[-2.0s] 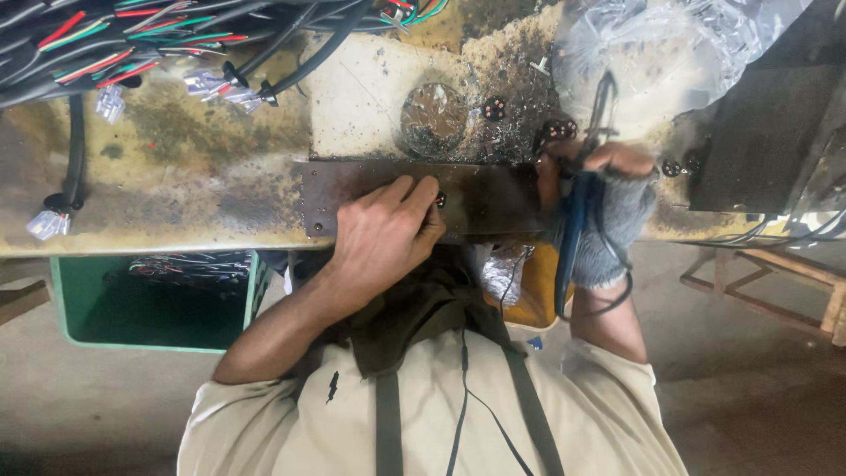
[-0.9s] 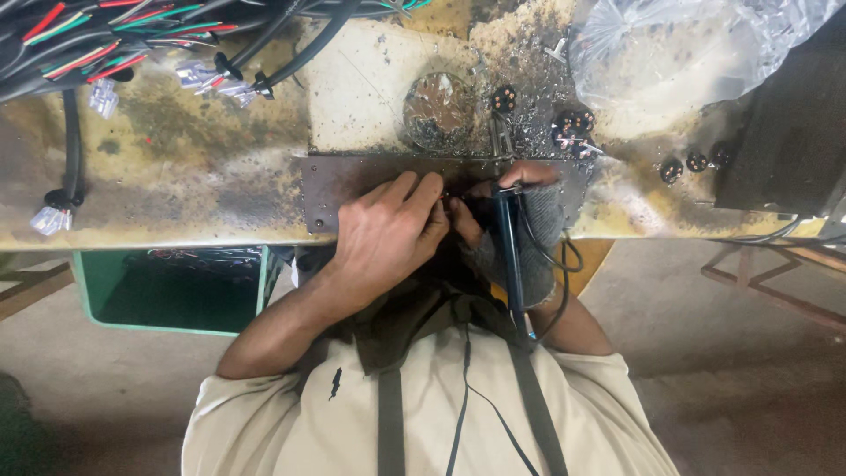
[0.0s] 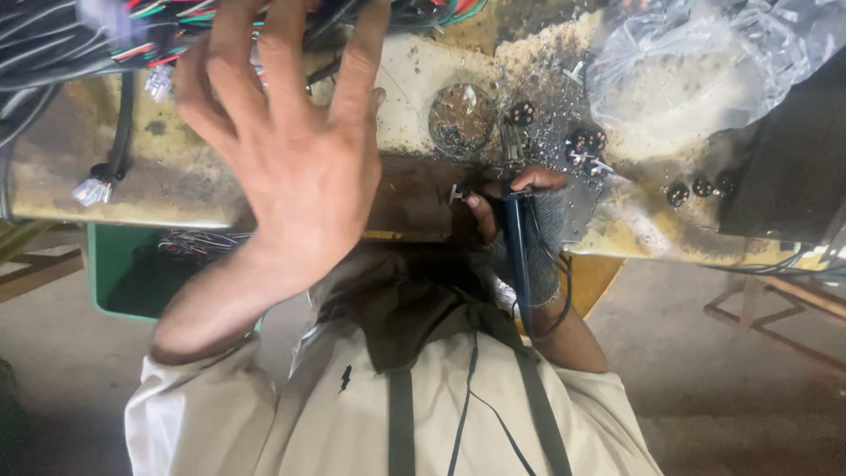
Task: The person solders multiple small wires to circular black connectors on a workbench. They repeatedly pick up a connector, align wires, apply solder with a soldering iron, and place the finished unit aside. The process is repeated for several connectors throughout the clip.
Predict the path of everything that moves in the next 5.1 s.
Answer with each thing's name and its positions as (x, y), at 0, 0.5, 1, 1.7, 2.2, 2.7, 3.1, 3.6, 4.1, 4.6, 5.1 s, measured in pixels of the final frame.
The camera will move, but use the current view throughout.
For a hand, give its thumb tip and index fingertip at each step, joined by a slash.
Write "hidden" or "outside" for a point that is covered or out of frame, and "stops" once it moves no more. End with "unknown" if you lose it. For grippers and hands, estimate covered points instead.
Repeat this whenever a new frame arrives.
blue-handled soldering iron: (516, 222) (503, 226) (495, 224) (512, 231) (532, 233) (534, 239) (523, 231) (527, 225) (489, 234) (512, 249) (516, 242)
black cable with colored wires: (397, 150) (335, 47) stops
black cable with colored wires: hidden hidden hidden (404, 226) (423, 227) (425, 225) (416, 221) (407, 191) (398, 157) (409, 219) (402, 218)
round black connector: (458, 135) (471, 23) stops
left hand: (332, 103)/(343, 56) (116, 115)/(100, 92) (103, 149)/(68, 121) (445, 216)/(438, 203) (454, 220)/(445, 218) (463, 220)/(461, 220) (452, 204)/(441, 199) (431, 170)/(421, 163) (424, 133)/(411, 135) (444, 204)/(432, 199) (433, 201)/(421, 194)
right hand: (475, 196)/(520, 185) (454, 200)/(505, 190) (463, 203)/(497, 198) (462, 216)/(463, 210) (474, 215)/(534, 203) (480, 220)/(529, 217) (475, 216)/(481, 215) (478, 211)/(512, 205) (451, 221)/(488, 207) (477, 240)/(528, 210) (483, 233)/(513, 211)

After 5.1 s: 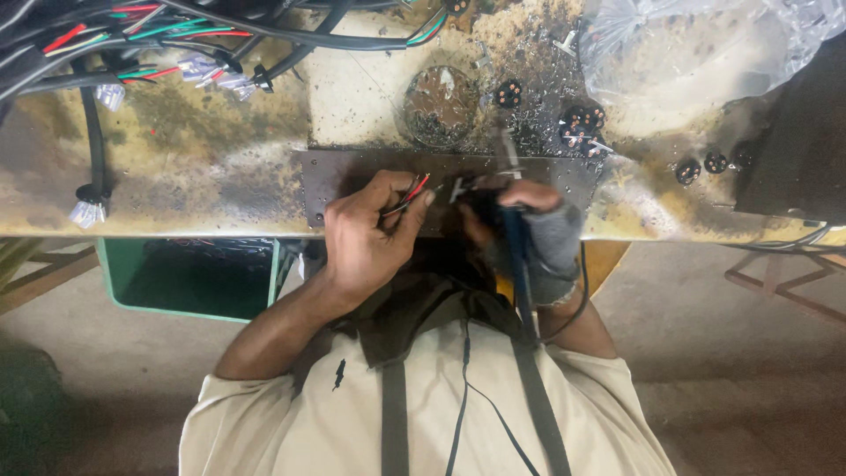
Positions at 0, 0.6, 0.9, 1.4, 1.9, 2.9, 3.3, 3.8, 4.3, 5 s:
blue-handled soldering iron: (516, 231) (610, 173) (566, 208) (489, 228) (503, 234) (493, 236) (509, 220) (500, 231) (525, 254) (502, 272)
black cable with colored wires: (393, 212) (375, 208) (374, 180) (386, 152) (381, 180) (383, 192) (392, 202) (377, 166) (407, 219) (424, 210)
round black connector: (467, 186) (654, 118) stops
round black connector: hidden hidden hidden hidden hidden (514, 183) (475, 192) (450, 198) stops
left hand: (425, 192)/(412, 186) (412, 180)/(398, 183) (406, 156)/(391, 154) (409, 123)/(396, 127) (412, 156)/(401, 156) (415, 169)/(401, 166) (423, 181)/(412, 176) (407, 147)/(394, 144) (442, 202)/(434, 194) (444, 204)/(434, 197)
right hand: (481, 222)/(512, 198) (580, 137)/(624, 138) (535, 177)/(567, 166) (491, 221)/(475, 193) (502, 216)/(494, 201) (484, 234)/(476, 205) (476, 199)/(514, 180) (459, 231)/(463, 202) (502, 227)/(527, 213) (484, 241)/(502, 242)

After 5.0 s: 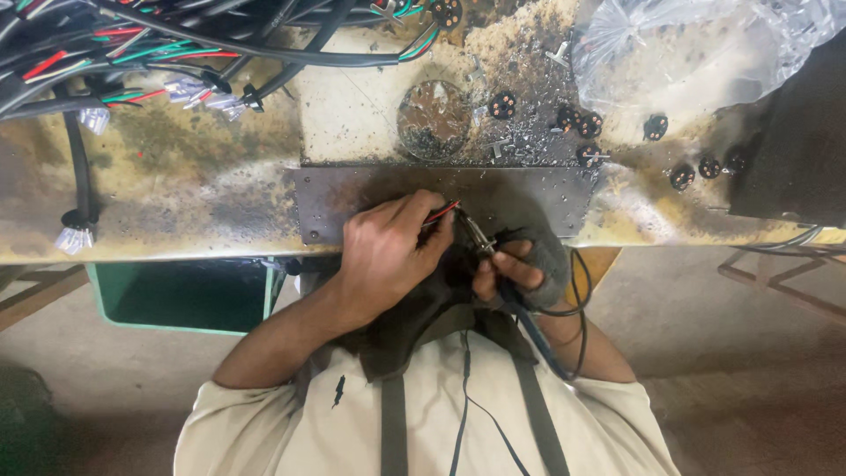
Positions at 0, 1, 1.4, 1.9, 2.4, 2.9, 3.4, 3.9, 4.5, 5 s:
blue-handled soldering iron: (509, 284) (525, 286) (543, 280) (504, 269) (505, 265) (520, 251) (520, 239) (501, 244) (474, 247) (478, 250)
black cable with colored wires: (428, 223) (437, 223) (435, 224) (434, 223) (433, 230) (421, 232) (414, 244) (396, 187) (419, 226) (393, 242)
left hand: (449, 217)/(439, 210) (456, 218)/(442, 212) (454, 217)/(442, 211) (453, 217)/(440, 212) (441, 231)/(435, 214) (454, 218)/(448, 211) (448, 223)/(443, 219) (420, 174)/(411, 181) (422, 219)/(418, 216) (428, 239)/(425, 239)
right hand: (490, 252)/(508, 254) (511, 256)/(532, 247) (516, 254)/(536, 247) (489, 265)/(488, 248) (500, 242)/(455, 234) (475, 231)/(475, 223) (462, 222)/(468, 223) (446, 224)/(451, 221) (469, 209)/(455, 235) (455, 228)/(467, 235)

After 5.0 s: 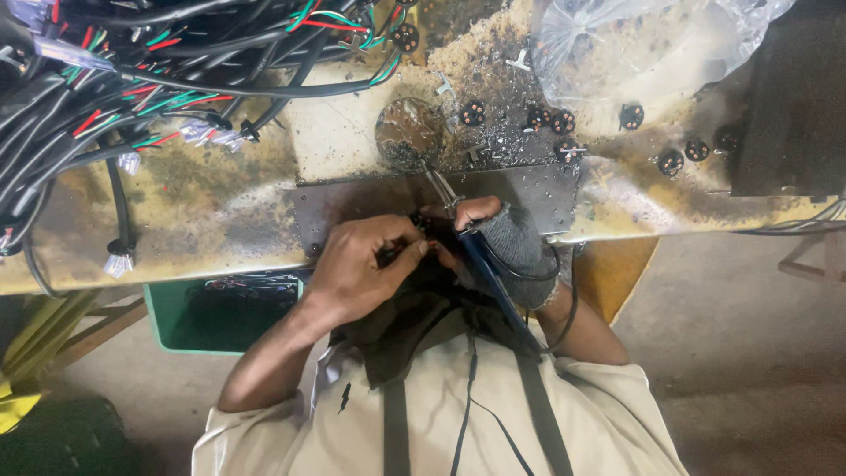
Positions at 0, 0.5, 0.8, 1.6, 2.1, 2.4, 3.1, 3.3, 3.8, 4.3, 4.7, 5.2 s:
blue-handled soldering iron: (476, 254) (478, 262) (514, 286) (510, 300) (532, 282) (528, 287) (525, 288) (515, 286) (614, 189) (552, 228) (519, 212) (571, 179)
black cable with colored wires: (389, 251) (403, 242) (408, 241) (413, 244) (413, 242) (414, 243) (411, 240) (412, 241) (415, 239) stops
round black connector: hidden hidden hidden hidden hidden hidden hidden hidden (570, 137) (570, 137) (547, 154) (519, 175)
left hand: (421, 245)/(419, 246) (416, 229)/(408, 227) (425, 229)/(410, 232) (430, 230)/(413, 235) (429, 231)/(413, 236) (429, 231)/(413, 233) (427, 232)/(412, 232) (425, 232)/(410, 232) (428, 227)/(413, 228) stops
right hand: (451, 235)/(465, 241) (459, 218)/(456, 232) (474, 260)/(481, 260) (489, 264)/(500, 265) (507, 256)/(517, 246) (504, 254)/(517, 253) (496, 249)/(500, 255) (476, 263)/(488, 253) (565, 161)/(588, 154) (498, 195)/(546, 188) (525, 203)/(506, 170) (519, 189)/(545, 145)

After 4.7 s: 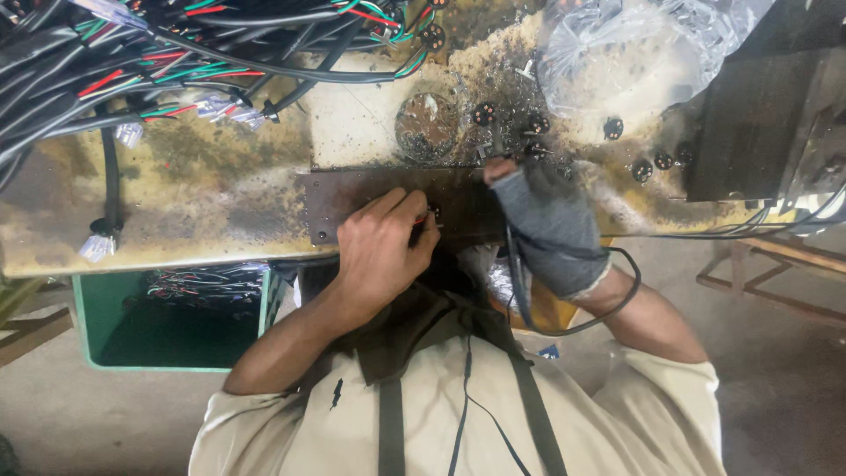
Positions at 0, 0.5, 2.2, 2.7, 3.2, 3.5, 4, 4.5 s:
blue-handled soldering iron: (509, 212) (558, 182) (480, 225) (495, 227) (493, 224) (507, 218) (503, 228) (503, 228)
black cable with colored wires: hidden hidden hidden hidden (412, 239) (407, 224) (405, 225) (400, 225)
round black connector: (536, 159) (511, 176) (430, 203) stops
left hand: (431, 220)/(417, 218) (430, 219)/(417, 219) (25, 166)/outside (203, 236)/(202, 218) (422, 251)/(412, 244) (432, 217)/(434, 204) (427, 205)/(420, 204) (425, 206)/(414, 205)
right hand: (513, 203)/(500, 171) (510, 190)/(538, 150) (437, 206)/(477, 193) (465, 211)/(486, 198) (458, 207)/(490, 193) (463, 207)/(510, 190) (450, 217)/(468, 208) (451, 215)/(477, 210)

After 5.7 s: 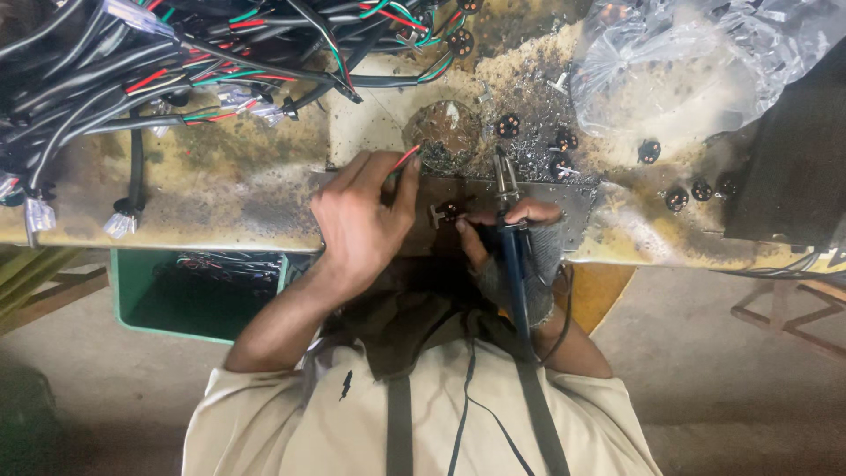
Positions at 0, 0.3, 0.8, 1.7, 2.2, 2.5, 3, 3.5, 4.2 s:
blue-handled soldering iron: (512, 242) (487, 249) (529, 286) (532, 295) (507, 302) (512, 301) (537, 288) (495, 241) (517, 252)
black cable with colored wires: (391, 182) (400, 184) (413, 241) (420, 239) (421, 238) (421, 235) (420, 235) (420, 231) (433, 232)
left hand: (411, 166)/(404, 167) (427, 188)/(417, 184) (438, 233)/(434, 225) (444, 234)/(432, 230) (444, 230)/(432, 230) (444, 230)/(433, 227) (440, 227)/(427, 226) (436, 236)/(421, 225) (445, 233)/(443, 222)
right hand: (463, 224)/(496, 219) (446, 235)/(482, 221) (495, 259)/(519, 251) (504, 269)/(522, 267) (490, 277)/(506, 277) (501, 270)/(516, 271) (507, 260)/(525, 250) (445, 222)/(464, 213) (462, 225)/(465, 223)

